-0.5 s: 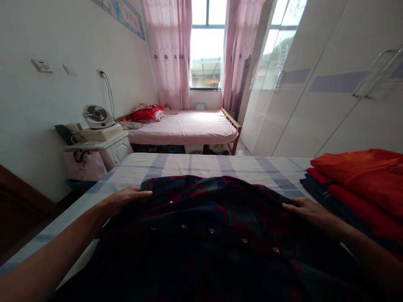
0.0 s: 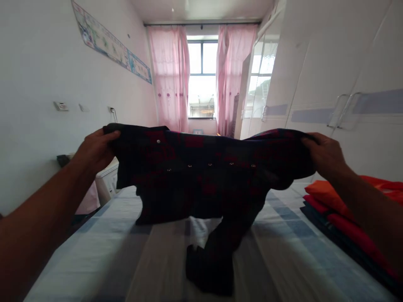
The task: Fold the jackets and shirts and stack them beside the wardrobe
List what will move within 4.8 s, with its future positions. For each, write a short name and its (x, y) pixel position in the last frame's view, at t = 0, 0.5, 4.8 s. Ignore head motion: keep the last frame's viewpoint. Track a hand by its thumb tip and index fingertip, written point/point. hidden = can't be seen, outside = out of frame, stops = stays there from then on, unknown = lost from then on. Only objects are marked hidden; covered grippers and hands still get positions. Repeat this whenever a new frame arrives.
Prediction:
dark navy shirt with red pattern: (208, 174) (205, 244) (203, 247)
right hand: (302, 140)/(298, 138) (309, 257)/(298, 246) (344, 288)/(326, 273)

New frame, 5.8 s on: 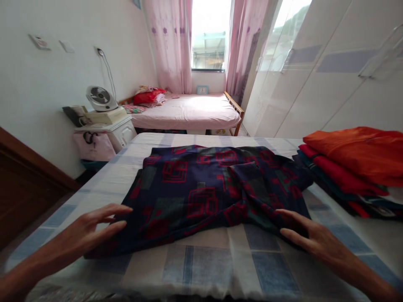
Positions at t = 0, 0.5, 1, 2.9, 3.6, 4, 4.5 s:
dark navy shirt with red pattern: (211, 191) (214, 190) (212, 190) (208, 168) (216, 184) (213, 184) (210, 182)
left hand: (123, 221)/(130, 210) (151, 168)/(146, 174) (154, 164)/(152, 167) (128, 165)/(131, 163) (133, 190)/(134, 186) (150, 189)/(155, 181) (153, 187)/(157, 180)

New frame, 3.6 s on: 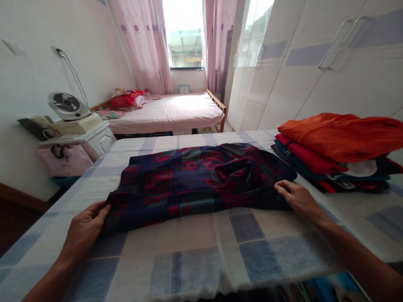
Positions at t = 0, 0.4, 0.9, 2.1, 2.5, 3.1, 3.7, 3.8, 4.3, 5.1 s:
left hand: (109, 204)/(111, 200) (130, 200)/(135, 190) (133, 197)/(137, 189) (226, 150)/(226, 150) (230, 154)/(229, 156) (182, 161)/(188, 154) (183, 155)/(178, 156) (179, 172)/(173, 171) (153, 178)/(157, 172) (138, 203)/(152, 190)
right hand: (276, 185)/(274, 188) (256, 164)/(256, 159) (251, 145)/(249, 140) (262, 187)/(255, 188) (263, 188)/(256, 187) (262, 188)/(255, 187) (262, 188)/(256, 185) (262, 187)/(259, 179) (260, 180)/(256, 179) (262, 194)/(258, 193)

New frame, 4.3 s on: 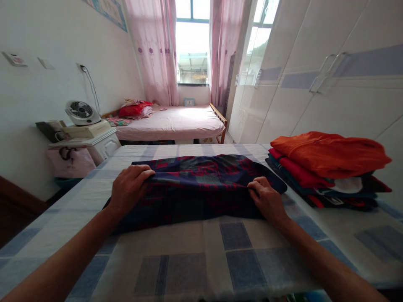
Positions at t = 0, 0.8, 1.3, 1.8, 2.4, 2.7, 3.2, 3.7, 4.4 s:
dark navy shirt with red pattern: (198, 190) (197, 188) (199, 188) (194, 194) (192, 193) (193, 191) (195, 198) stops
left hand: (151, 181)/(155, 177) (135, 205)/(149, 193) (136, 199)/(145, 189) (151, 164)/(154, 161) (144, 158)/(147, 156) (128, 168)/(132, 168) (126, 186)/(135, 186) (174, 195)/(174, 181) (174, 195)/(175, 180)
right hand: (251, 190)/(248, 189) (253, 204)/(250, 203) (247, 201)/(239, 193) (236, 155)/(233, 151) (235, 154)/(234, 153) (247, 164)/(246, 160) (248, 165)/(241, 165) (206, 168)/(208, 169) (210, 161)/(211, 164)

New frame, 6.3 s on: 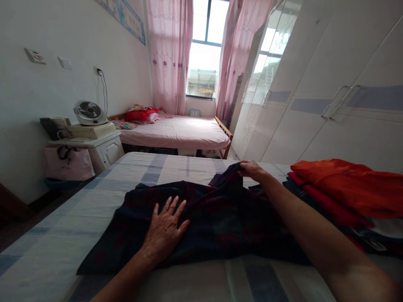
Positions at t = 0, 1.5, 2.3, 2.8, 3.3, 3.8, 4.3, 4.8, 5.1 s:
dark navy shirt with red pattern: (201, 225) (195, 217) (196, 214) (204, 214) (209, 221) (207, 222) (208, 224) (214, 222) (217, 218)
left hand: (186, 220)/(185, 201) (155, 179)/(158, 178) (153, 170)/(153, 171) (145, 177)/(147, 176) (135, 212)/(143, 214) (149, 187)/(150, 187) (160, 197)/(163, 185) (179, 193)/(176, 173) (202, 242)/(218, 214)
right hand: (239, 166)/(236, 162) (228, 169)/(230, 168) (230, 158)/(230, 158) (247, 164)/(244, 162) (262, 200)/(256, 190) (230, 184)/(232, 176) (227, 180)/(229, 176) (226, 184)/(222, 183) (250, 223)/(230, 215)

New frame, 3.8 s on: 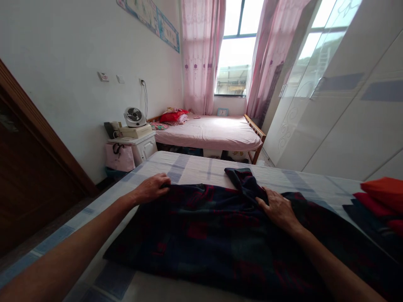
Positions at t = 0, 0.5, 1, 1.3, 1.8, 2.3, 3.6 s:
dark navy shirt with red pattern: (227, 237) (228, 239) (233, 244) (238, 238) (235, 240) (232, 237) (225, 235)
left hand: (169, 188)/(170, 187) (178, 200)/(182, 187) (195, 200)/(194, 176) (217, 263)/(239, 234) (232, 275)/(249, 267) (180, 192)/(175, 181) (193, 224)/(197, 209)
right hand: (258, 196)/(261, 186) (255, 190)/(258, 185) (252, 198)/(247, 196) (285, 258)/(256, 240) (314, 219)/(304, 219) (299, 200)/(293, 202) (367, 257)/(350, 246)

